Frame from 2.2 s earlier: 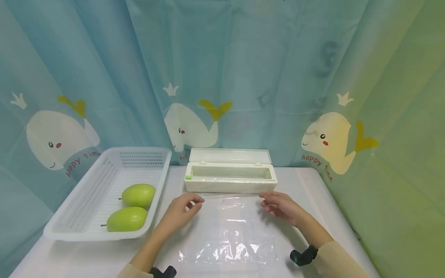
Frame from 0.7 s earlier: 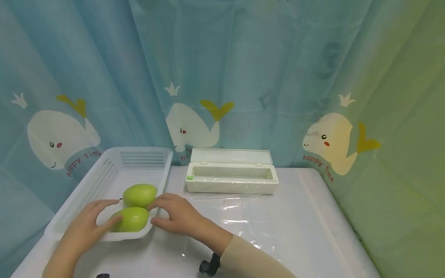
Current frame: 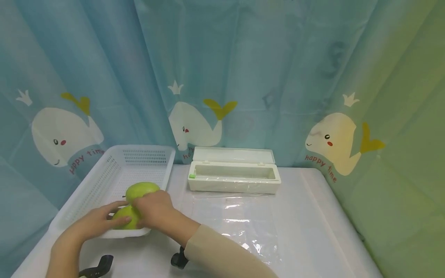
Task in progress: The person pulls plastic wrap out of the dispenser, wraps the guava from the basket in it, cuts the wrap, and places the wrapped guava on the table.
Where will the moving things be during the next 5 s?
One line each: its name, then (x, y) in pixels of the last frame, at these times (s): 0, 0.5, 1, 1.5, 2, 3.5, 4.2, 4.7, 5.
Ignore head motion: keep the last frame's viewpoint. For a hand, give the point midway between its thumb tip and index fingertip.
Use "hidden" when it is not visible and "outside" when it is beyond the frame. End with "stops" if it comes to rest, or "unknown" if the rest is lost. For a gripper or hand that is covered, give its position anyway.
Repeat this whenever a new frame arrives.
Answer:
green guava: (129, 218) (127, 217) (124, 197) (149, 196) (180, 199) (233, 213) (235, 221) stops
left hand: (127, 211) (126, 211) (121, 193) (142, 192) (173, 197) (226, 212) (230, 220) stops
right hand: (134, 220) (133, 217) (131, 197) (154, 194) (185, 201) (240, 216) (242, 222) stops

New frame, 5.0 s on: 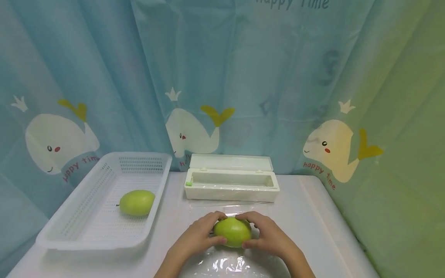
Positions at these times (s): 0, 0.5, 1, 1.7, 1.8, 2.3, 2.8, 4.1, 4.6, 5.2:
clear plastic wrap sheet: (231, 253) (231, 253) (231, 253) (231, 253) (231, 253) (231, 253) (230, 248) (230, 237) (231, 231) (233, 225)
left hand: (228, 232) (227, 232) (227, 231) (221, 224) (216, 226) (189, 277) outside (182, 267) (208, 250) (239, 234)
right hand: (239, 233) (238, 232) (239, 230) (255, 229) (257, 232) outside outside (264, 257) (260, 243) (253, 231)

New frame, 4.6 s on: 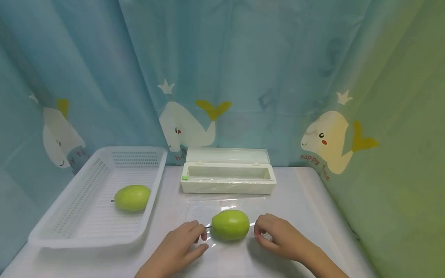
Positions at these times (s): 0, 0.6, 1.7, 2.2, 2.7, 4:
clear plastic wrap sheet: (229, 225) (230, 219) (231, 217) (231, 219) (231, 218) (231, 213)
left hand: (205, 245) (237, 229) (234, 222) (230, 215) (232, 227) (234, 209)
right hand: (258, 238) (250, 226) (256, 207) (240, 229) (242, 224) (236, 223)

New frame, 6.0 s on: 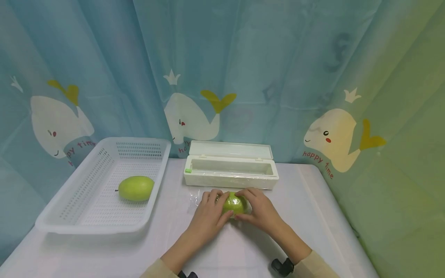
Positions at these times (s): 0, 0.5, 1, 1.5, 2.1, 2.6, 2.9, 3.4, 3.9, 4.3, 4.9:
green guava: (231, 203) (231, 203) (232, 201) (232, 199) (230, 196) (230, 194) stops
clear plastic wrap sheet: (231, 202) (233, 201) (232, 199) (232, 197) (231, 194) (230, 194) stops
left hand: (231, 203) (232, 195) (232, 190) (233, 196) (230, 198) (228, 194) (228, 195) (227, 194) stops
right hand: (235, 207) (235, 206) (236, 199) (236, 197) (237, 193) (237, 198) (238, 197) (238, 196) stops

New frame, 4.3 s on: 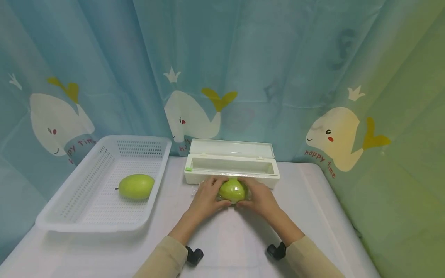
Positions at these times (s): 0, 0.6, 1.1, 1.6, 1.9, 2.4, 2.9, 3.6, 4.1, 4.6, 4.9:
clear plastic wrap sheet: (232, 190) (230, 189) (231, 190) (227, 192) (242, 189) stops
left hand: (230, 192) (227, 191) (224, 189) (192, 172) (188, 168) (191, 169) (189, 173) (192, 170) stops
right hand: (238, 192) (237, 193) (237, 193) (229, 186) (215, 180) (191, 170) (184, 172) (192, 170) (194, 173) (197, 172) (198, 171)

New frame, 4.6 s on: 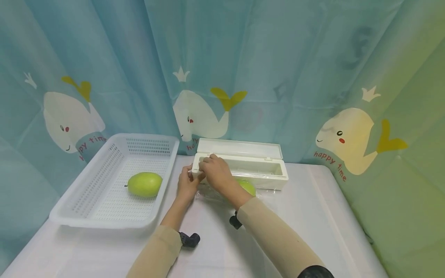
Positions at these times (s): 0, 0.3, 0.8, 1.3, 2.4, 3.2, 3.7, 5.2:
green guava: (245, 188) (245, 188) (245, 188) (245, 188) (245, 188) (245, 188) (244, 199) (246, 202)
clear plastic wrap sheet: (249, 191) (249, 191) (249, 191) (249, 191) (249, 191) (237, 194) stops
left hand: (199, 169) (199, 169) (198, 170) (197, 170) (197, 170) (210, 173) (249, 189) (242, 188)
right hand: (204, 172) (205, 171) (215, 171) (236, 174) (283, 178) (249, 177) (251, 182) (244, 205)

